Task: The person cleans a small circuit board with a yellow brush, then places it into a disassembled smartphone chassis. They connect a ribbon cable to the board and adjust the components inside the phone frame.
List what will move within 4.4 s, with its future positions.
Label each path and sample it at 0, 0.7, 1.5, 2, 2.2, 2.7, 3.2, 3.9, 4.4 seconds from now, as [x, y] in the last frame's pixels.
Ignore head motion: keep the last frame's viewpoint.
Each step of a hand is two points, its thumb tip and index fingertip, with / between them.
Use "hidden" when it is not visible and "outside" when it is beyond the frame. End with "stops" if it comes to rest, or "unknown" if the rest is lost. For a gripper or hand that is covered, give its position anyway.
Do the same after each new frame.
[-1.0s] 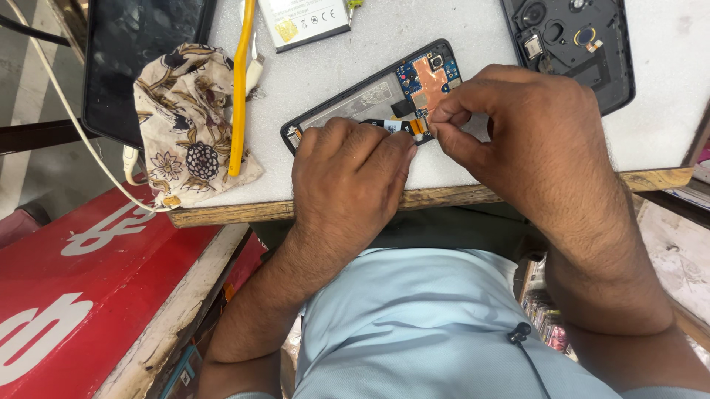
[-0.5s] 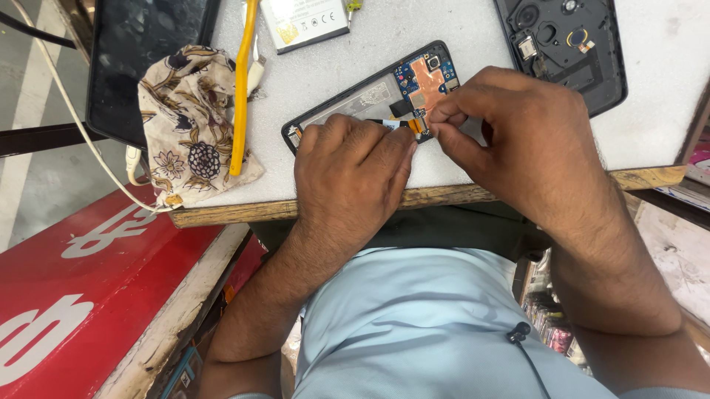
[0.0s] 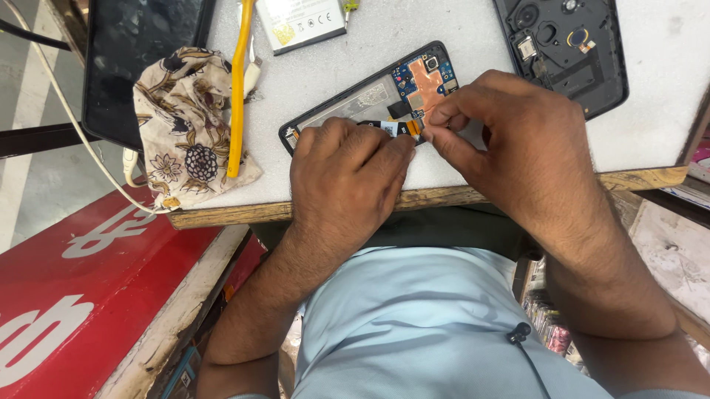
opened smartphone chassis: [369, 110] [369, 109] [378, 114] [412, 90] [413, 87] [414, 88] stops
left hand: [406, 157]/[406, 143] [377, 179]/[374, 158] [350, 189]/[318, 149] [392, 191]/[360, 150] [389, 196]/[366, 149] [404, 196]/[387, 177] [399, 194]/[386, 181] [401, 195]/[380, 177] [396, 198]/[379, 163]
right hand: [428, 135]/[441, 119] [422, 140]/[441, 116] [438, 162]/[435, 133] [459, 153]/[442, 110] [458, 161]/[438, 118] [460, 167]/[425, 143] [438, 174]/[416, 157] [422, 193]/[414, 166] [420, 207]/[409, 183]

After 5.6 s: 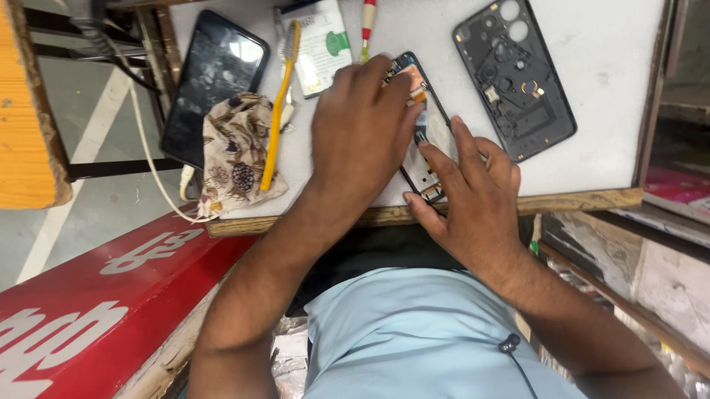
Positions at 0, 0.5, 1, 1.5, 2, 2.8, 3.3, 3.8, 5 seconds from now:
opened smartphone chassis: [423, 127] [422, 127] [409, 123] [406, 126] [403, 125] [404, 152] [387, 161] [381, 160] [384, 165]
white phone battery with green logo: [318, 49] [318, 49] [318, 49] [318, 49] [311, 39] [307, 68] [307, 68] [307, 68] [319, 119]
left hand: [413, 113]/[404, 82] [415, 93]/[407, 69] [356, 101]/[358, 79] [321, 108]/[310, 87] [336, 69]/outside [388, 208]/[388, 140] [388, 190]/[389, 148] [391, 183]/[403, 154] [294, 136]/[271, 95]
right hand: [411, 202]/[423, 148] [410, 199]/[425, 153] [403, 172]/[415, 112] [396, 160]/[410, 102] [390, 160]/[409, 61] [436, 189]/[436, 139] [439, 212]/[434, 174] [425, 203]/[421, 169] [464, 191]/[456, 177]

